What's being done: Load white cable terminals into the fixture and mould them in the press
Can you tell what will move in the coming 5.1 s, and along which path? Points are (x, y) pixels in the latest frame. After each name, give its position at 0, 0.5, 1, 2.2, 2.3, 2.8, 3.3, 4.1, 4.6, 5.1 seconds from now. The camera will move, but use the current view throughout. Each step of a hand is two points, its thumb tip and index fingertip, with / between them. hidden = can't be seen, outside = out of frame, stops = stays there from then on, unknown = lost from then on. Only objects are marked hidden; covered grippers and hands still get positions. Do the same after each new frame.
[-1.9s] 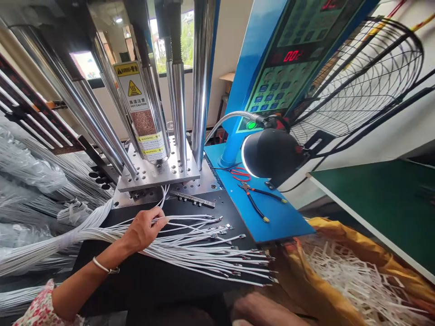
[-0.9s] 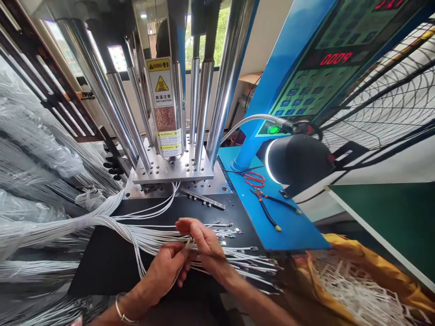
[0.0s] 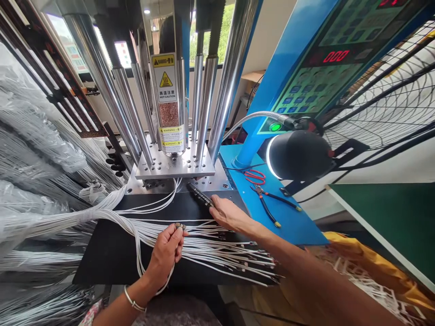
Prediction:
slotted metal fixture bar: (201, 197) (188, 210) (188, 211) (185, 214) (185, 215) (186, 214) (184, 215) stops
small bunch of white cables: (173, 237) (177, 237) (178, 239) (172, 250) (172, 250) stops
left hand: (184, 227)/(187, 234) (191, 228)/(192, 238) (193, 227)/(193, 239) (190, 228)/(188, 239) (192, 228)/(187, 242) (185, 223)/(183, 232) (181, 220)/(184, 230) (176, 217)/(180, 228) (175, 217)/(176, 230) (175, 218)/(174, 233)
right hand: (213, 208)/(212, 209) (195, 212)/(199, 223) (195, 216)/(200, 226) (194, 222)/(201, 231) (194, 222)/(201, 231) (195, 222)/(201, 232) (194, 224)/(201, 233) (194, 225)/(199, 235) (194, 225)/(200, 235) (195, 227)/(198, 238)

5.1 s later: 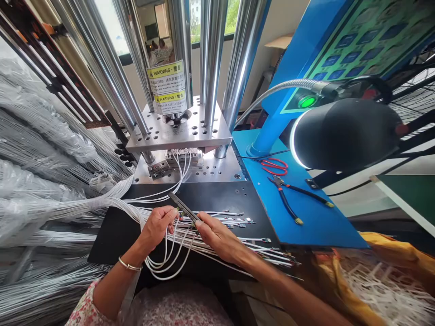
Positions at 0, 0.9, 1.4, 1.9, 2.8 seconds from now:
slotted metal fixture bar: (186, 209) (209, 218) (209, 218) (209, 218) (204, 207)
slotted metal fixture bar: (184, 151) hidden hidden (187, 180) (199, 182)
small bunch of white cables: (175, 241) (198, 231) (198, 231) (198, 231) (196, 236)
small bunch of white cables: (183, 173) (174, 174) (183, 183) hidden hidden
left hand: (178, 210)/(176, 225) (182, 164)/(187, 172) (183, 193)/(186, 207) unknown

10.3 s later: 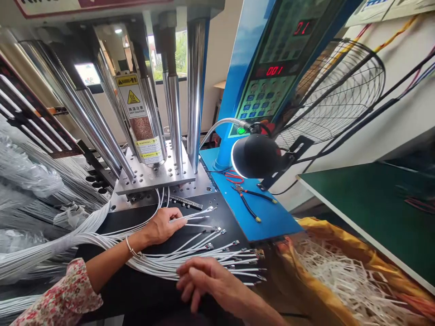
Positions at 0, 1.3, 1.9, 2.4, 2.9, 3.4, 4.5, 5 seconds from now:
slotted metal fixture bar: (186, 202) (186, 202) (186, 202) (182, 203) (173, 224) (175, 221) (169, 228) (169, 228)
small bunch of white cables: (190, 217) (170, 255) (165, 250) (159, 246) (165, 249) (169, 246) (168, 258) (169, 259)
left hand: (187, 221)/(182, 227) (179, 248)/(179, 262) (173, 242)/(176, 252) (168, 236)/(173, 243) (173, 240)/(175, 251) (177, 238)/(178, 248) (177, 243)/(175, 257) (175, 242)/(175, 254)
right hand: (193, 273)/(181, 274) (170, 241)/(169, 242) (180, 235)/(171, 226) (195, 216)/(193, 214) (178, 225)/(181, 237) (180, 225)/(185, 237) (179, 233)/(184, 242) (178, 238)/(185, 248)

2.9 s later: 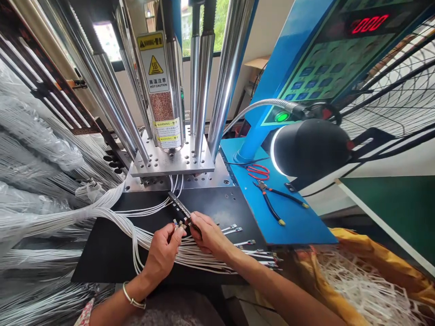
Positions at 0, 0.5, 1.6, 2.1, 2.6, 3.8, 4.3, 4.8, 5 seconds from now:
slotted metal fixture bar: (184, 211) (187, 209) (180, 214) (181, 215) (183, 214) (183, 212) (190, 211) (221, 214) (223, 214)
small bunch of white cables: (174, 234) (179, 232) (177, 243) (178, 244) (172, 242) (173, 241) (177, 241) (203, 232) (204, 232)
single white cable: hidden hidden hidden hidden hidden hidden (156, 219) (147, 189) (147, 189)
left hand: (183, 227)/(184, 238) (187, 225)/(188, 235) (188, 231)/(184, 244) (186, 229)/(184, 241) (177, 220)/(181, 225) (173, 214)/(171, 227) (166, 212)/(167, 209) (109, 170)/(78, 150) (176, 221)/(176, 220)
right hand: (190, 213)/(192, 225) (192, 213)/(196, 226) (190, 221)/(195, 231) (189, 226)/(195, 237) (192, 222)/(197, 232) (192, 222)/(198, 233) (196, 220)/(203, 231) (228, 226)/(235, 242) (231, 227)/(235, 242)

